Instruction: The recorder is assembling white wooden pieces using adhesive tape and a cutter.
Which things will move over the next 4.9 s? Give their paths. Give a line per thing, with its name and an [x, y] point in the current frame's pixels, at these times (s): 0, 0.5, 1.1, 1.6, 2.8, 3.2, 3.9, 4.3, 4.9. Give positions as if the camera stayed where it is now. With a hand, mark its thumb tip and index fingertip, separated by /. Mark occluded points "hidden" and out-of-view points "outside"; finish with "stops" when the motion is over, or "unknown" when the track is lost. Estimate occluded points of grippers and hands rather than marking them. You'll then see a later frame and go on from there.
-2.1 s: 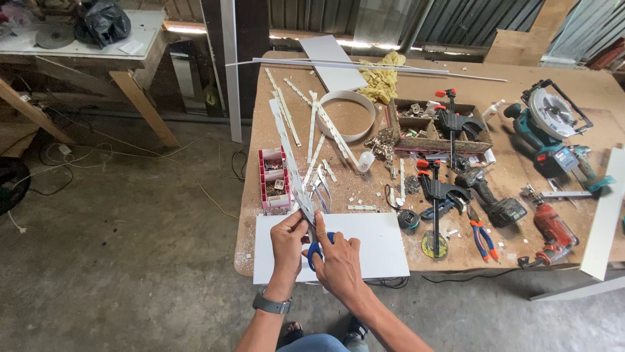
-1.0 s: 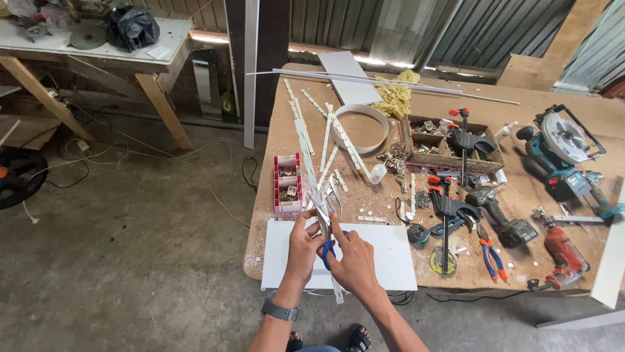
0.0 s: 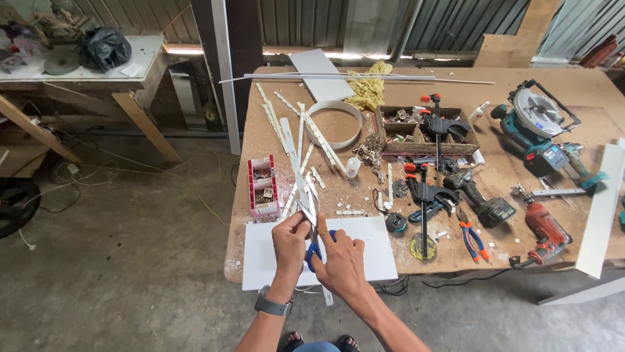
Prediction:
blue-handled scissors: [313, 234] [330, 230] [341, 225] [332, 218] [329, 222] [330, 228] [353, 239] [381, 205] [335, 240]
long white adhesive strip: [303, 200] [313, 198] [318, 206] [323, 209] [321, 214] [321, 219] [339, 235] [336, 241] [314, 224]
left hand: [308, 222]/[315, 215] [321, 219]/[325, 208] [326, 216]/[315, 199] [333, 226]/[321, 199] [320, 218]/[323, 212] [317, 219]/[319, 211] [317, 244]/[325, 225] [320, 259]/[323, 251] [326, 237]/[322, 224]
right hand: [314, 257]/[324, 213] [329, 253]/[337, 213] [335, 245]/[344, 205] [335, 243]/[337, 202] [334, 247]/[336, 209] [332, 249]/[336, 212] [356, 264]/[348, 242] [376, 222]/[385, 196] [338, 268]/[341, 230]

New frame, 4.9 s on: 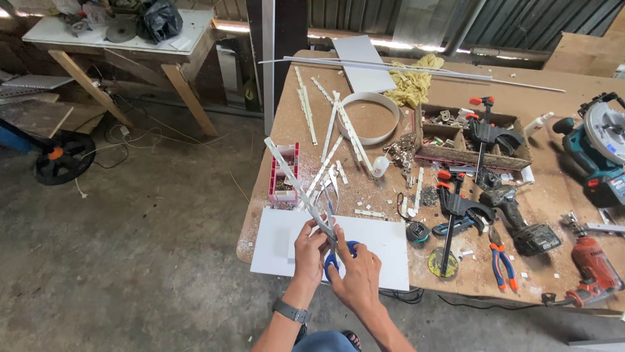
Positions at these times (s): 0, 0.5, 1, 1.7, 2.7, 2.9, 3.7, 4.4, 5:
blue-handled scissors: [333, 238] [331, 235] [328, 236] [324, 235] [322, 231] [324, 232] [318, 237] stops
long white adhesive strip: [316, 217] [316, 209] [313, 211] [309, 211] [309, 216] [311, 216] [304, 220] [308, 222] [309, 227]
left hand: [325, 232]/[324, 219] [327, 235]/[328, 222] [324, 237]/[327, 226] [320, 234]/[319, 220] [321, 233]/[319, 213] [316, 230]/[318, 217] [307, 227]/[315, 221] stops
right hand: [331, 267]/[340, 229] [332, 260]/[338, 223] [329, 262]/[336, 225] [326, 260]/[330, 226] [327, 256]/[328, 218] [325, 258]/[327, 219] [318, 259]/[323, 225] [318, 263]/[324, 229] [314, 264]/[322, 226]

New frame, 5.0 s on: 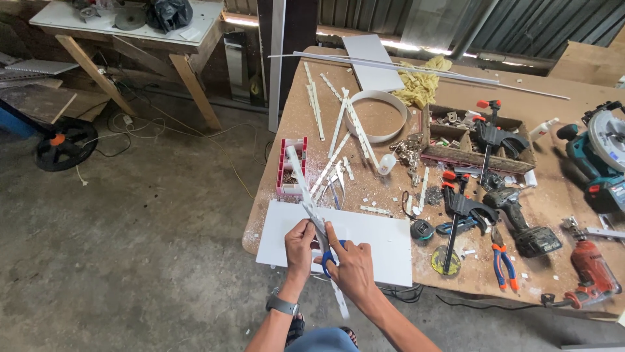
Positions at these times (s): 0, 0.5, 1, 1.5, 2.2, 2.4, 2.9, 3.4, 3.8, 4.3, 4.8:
blue-handled scissors: [322, 237] [319, 232] [316, 229] [314, 228] [305, 234] [302, 235] [296, 235] [295, 244] [300, 248] [297, 260] [295, 259]
long white adhesive strip: [315, 225] [316, 229] [310, 224] [309, 225] [301, 227] [298, 228] [293, 232] [291, 238] [294, 248] [286, 249] [287, 253]
left hand: [311, 224]/[322, 225] [315, 231]/[315, 217] [312, 231]/[312, 219] [310, 229]/[311, 219] [295, 225]/[299, 219] [286, 219]/[298, 213] [279, 218]/[295, 217] [273, 221]/[288, 219] [264, 224]/[283, 214] [260, 227]/[276, 230] [251, 238]/[266, 218]
right hand: [319, 261]/[329, 224] [325, 253]/[325, 217] [318, 255]/[321, 215] [316, 253]/[320, 217] [306, 252]/[309, 220] [302, 255]/[305, 222] [300, 257]/[298, 224] [301, 262]/[296, 229] [300, 266]/[304, 231] [303, 273]/[296, 244] [304, 276]/[296, 240]

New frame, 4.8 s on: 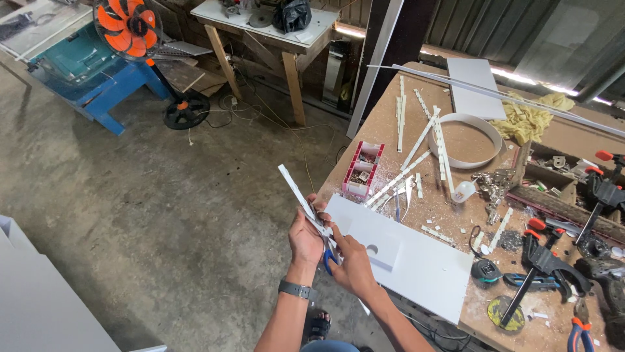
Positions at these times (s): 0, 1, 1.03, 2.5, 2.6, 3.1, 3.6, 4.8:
blue-handled scissors: [327, 242] [413, 250] [412, 250] [415, 248] [415, 248] [415, 248] [415, 248] [426, 296]
long white adhesive strip: [321, 233] [299, 263] [300, 265] [362, 298] [366, 296] [371, 299] [324, 284] [326, 277]
left hand: [295, 208]/[313, 196] [273, 219]/[285, 229] [270, 220]/[284, 230] [313, 261]/[314, 258] [317, 261]/[316, 260] [330, 267]/[335, 260] [334, 246]/[334, 238] [393, 261]/[394, 264]
right hand: [330, 259]/[333, 224] [404, 263]/[424, 260] [403, 263]/[423, 258] [435, 334]/[437, 325] [436, 334]/[444, 326] [439, 346]/[435, 336] [439, 301]/[444, 292] [423, 320]/[414, 301]

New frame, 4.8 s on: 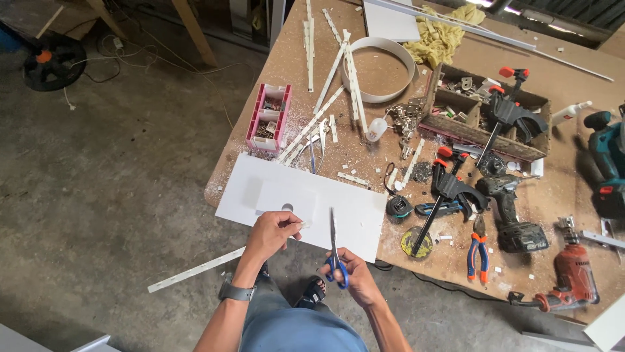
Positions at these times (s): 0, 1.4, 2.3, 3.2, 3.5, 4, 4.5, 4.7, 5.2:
blue-handled scissors: [335, 252] [336, 250] [336, 245] [343, 195] stops
long white adhesive strip: [227, 258] [238, 236] [245, 233] [278, 232] [261, 248] [288, 258] [295, 241] stops
left hand: [299, 225]/[302, 226] [324, 224]/[324, 228] [325, 221]/[326, 224] [290, 219]/[303, 219] [211, 214]/[226, 206] [219, 240]/[223, 234] [239, 228]/[239, 228] stops
right hand: [333, 276]/[328, 257] [326, 268]/[324, 254] [326, 261]/[327, 253] [311, 240]/[316, 227] [315, 270]/[320, 261] [348, 280]/[347, 271] [357, 257]/[361, 253] stops

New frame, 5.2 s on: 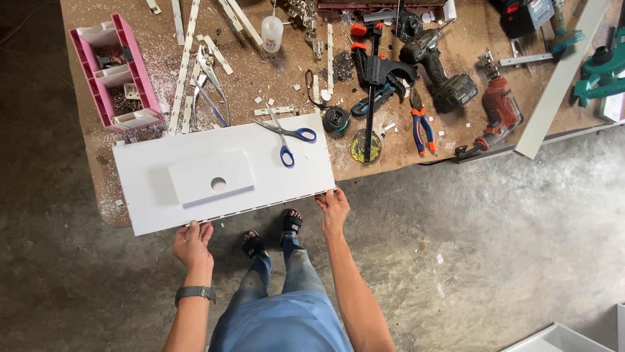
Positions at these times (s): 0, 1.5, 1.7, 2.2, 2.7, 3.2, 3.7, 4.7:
long white adhesive strip: [262, 206] [248, 219] [246, 217] [243, 221] [250, 218] [263, 212] [255, 214] [252, 212]
left hand: [194, 222]/[192, 225] [316, 200]/[330, 176] [315, 200]/[330, 176] [315, 204]/[328, 177] [314, 202]/[325, 178] [286, 238]/[281, 226] [278, 209]/[281, 208] [274, 207]/[279, 206]
right hand: [329, 190]/[329, 185] [329, 195]/[335, 188] [330, 195]/[336, 192] [329, 198]/[337, 195] [329, 196]/[337, 195] [330, 193]/[337, 193] [324, 195]/[344, 184] [284, 207]/[289, 195]

